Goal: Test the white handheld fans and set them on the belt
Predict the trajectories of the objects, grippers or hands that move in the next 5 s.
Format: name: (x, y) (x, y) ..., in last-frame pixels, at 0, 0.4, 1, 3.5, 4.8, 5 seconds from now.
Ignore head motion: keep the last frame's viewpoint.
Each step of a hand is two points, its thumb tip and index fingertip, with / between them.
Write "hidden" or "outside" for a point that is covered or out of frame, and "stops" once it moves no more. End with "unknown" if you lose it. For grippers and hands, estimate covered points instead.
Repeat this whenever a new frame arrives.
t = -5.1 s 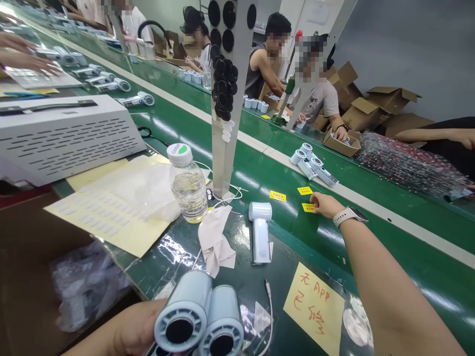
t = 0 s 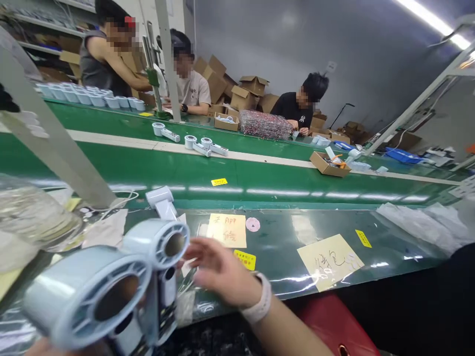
white handheld fan: hidden (112, 279) (142, 272) hidden (174, 271) (181, 270)
white handheld fan: hidden (213, 261) (211, 254) (218, 256) (225, 264) (227, 263)
right hand: (190, 276)/(191, 242) (191, 321)/(197, 281) (207, 281)/(197, 274) (223, 245)/(201, 263) (232, 253)/(220, 259) (235, 251)/(222, 253)

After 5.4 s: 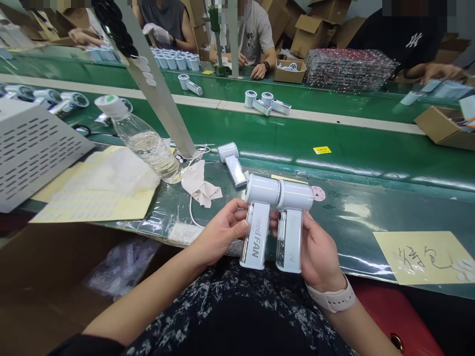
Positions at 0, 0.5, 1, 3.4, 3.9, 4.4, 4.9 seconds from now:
white handheld fan: (258, 216) (256, 218) (256, 220) (161, 184) (183, 215) (264, 217) (291, 253)
white handheld fan: (292, 220) (292, 222) (291, 224) hidden (393, 237) (286, 226) (319, 222)
left hand: (255, 221)/(252, 214) (256, 225)/(252, 216) (255, 229)/(252, 215) (181, 200)/(185, 157) (219, 219)/(214, 199) (263, 222)/(274, 190) (262, 200)/(268, 178)

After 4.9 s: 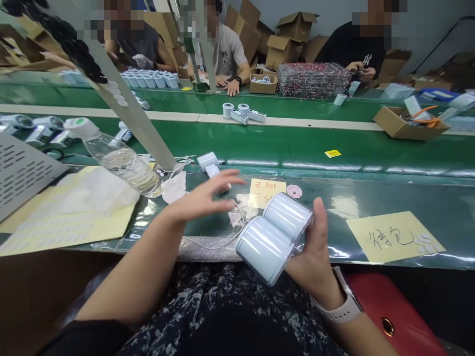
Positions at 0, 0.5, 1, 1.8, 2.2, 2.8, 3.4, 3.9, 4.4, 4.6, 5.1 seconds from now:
white handheld fan: (265, 250) (264, 252) (297, 234) (337, 254) (320, 246) (374, 206) (306, 246) (313, 236) (348, 219) (362, 212) (362, 212)
white handheld fan: (288, 218) (289, 217) (323, 219) (373, 244) (357, 240) (401, 206) (349, 248) (352, 240) (407, 220) (422, 214) (422, 214)
white handheld fan: (210, 164) (210, 164) (210, 164) (210, 164) (210, 164) (210, 164) (210, 164) (210, 164) (210, 167) (212, 163) (156, 183)
white charging cable: (219, 244) (219, 244) (219, 244) (219, 244) (219, 244) (219, 244) (219, 244) (219, 244) (219, 244) (219, 244) (214, 276)
left hand: (239, 204)/(245, 183) (225, 188)/(219, 186) (221, 187)/(218, 184) (221, 184)/(218, 182) (219, 184)/(218, 182) (218, 182)/(211, 170) (219, 184)/(214, 170) (219, 183)/(214, 170) (215, 185)/(206, 166) (214, 178)/(205, 162) (204, 213)/(199, 189)
right hand: (269, 241)/(317, 201) (273, 249)/(321, 204) (334, 217)/(280, 217) (363, 244)/(301, 243) (359, 253)/(297, 237) (377, 228)/(368, 209) (357, 282)/(292, 244) (347, 269)/(303, 234) unknown

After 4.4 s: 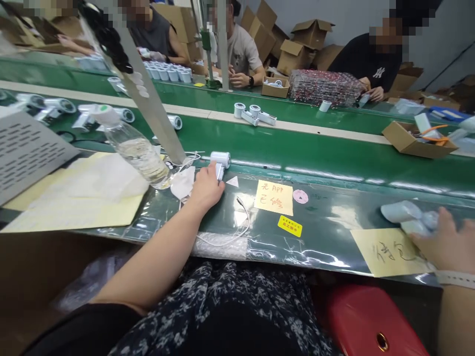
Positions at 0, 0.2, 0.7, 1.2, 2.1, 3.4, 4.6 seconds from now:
white handheld fan: (366, 225) (380, 220) stops
white handheld fan: (425, 233) (441, 230) stops
white handheld fan: (220, 164) (224, 160) (197, 175) (213, 181) (243, 220) (248, 220) (287, 225)
white charging cable: (229, 241) (229, 241) (217, 272) (219, 273) (190, 226) stops
left hand: (222, 182)/(215, 163) (222, 175)/(214, 158) (217, 208)/(211, 185) (237, 209)/(226, 192) (251, 252)/(254, 220) (259, 244)/(257, 223) (250, 245)/(259, 232)

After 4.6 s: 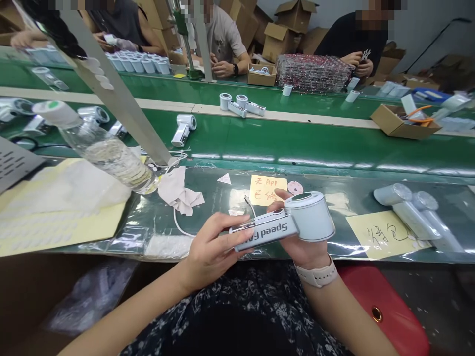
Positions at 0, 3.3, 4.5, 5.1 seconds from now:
white handheld fan: (286, 223) (459, 92) (455, 187) (455, 187)
white charging cable: (182, 230) (182, 230) (182, 230) (220, 250)
left hand: (248, 246)/(257, 234) (249, 216)/(247, 218) (247, 213)/(245, 210) (164, 236)/(176, 241)
right hand: (316, 200)/(278, 193) (346, 146)/(362, 132) (344, 174)/(340, 165) (242, 201)/(238, 202)

